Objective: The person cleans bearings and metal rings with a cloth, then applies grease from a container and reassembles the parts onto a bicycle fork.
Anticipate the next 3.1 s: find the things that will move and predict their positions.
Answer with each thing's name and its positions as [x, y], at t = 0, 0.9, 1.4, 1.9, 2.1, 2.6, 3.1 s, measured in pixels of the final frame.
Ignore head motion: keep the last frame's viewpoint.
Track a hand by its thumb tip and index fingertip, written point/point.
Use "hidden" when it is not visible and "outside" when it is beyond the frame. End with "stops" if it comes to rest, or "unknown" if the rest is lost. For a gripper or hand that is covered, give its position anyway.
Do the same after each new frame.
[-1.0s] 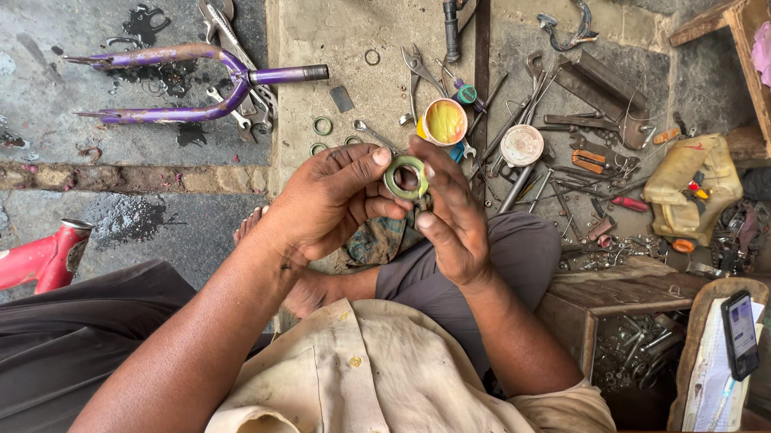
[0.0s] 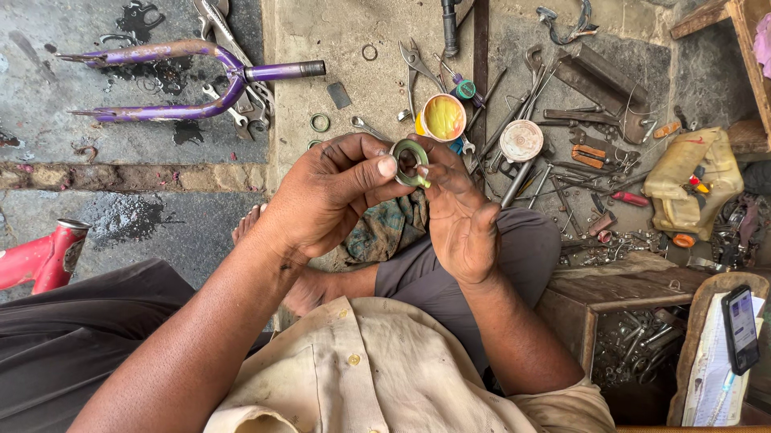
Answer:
greenish metal bearing cup ring: [410, 162] [406, 178] [411, 189] [411, 173] [411, 166] [340, 98] [308, 170]
left hand: [385, 161]/[392, 161] [376, 152]/[400, 165] [384, 161]/[407, 177] [381, 156]/[399, 168] [382, 158]/[394, 165] [328, 120]/[325, 114] [304, 170]/[307, 174]
right hand: [501, 207]/[420, 179] [486, 224]/[438, 152] [529, 222]/[445, 174] [523, 191]/[429, 179] [512, 203]/[427, 175] [518, 185]/[441, 162] [470, 146]/[426, 139]

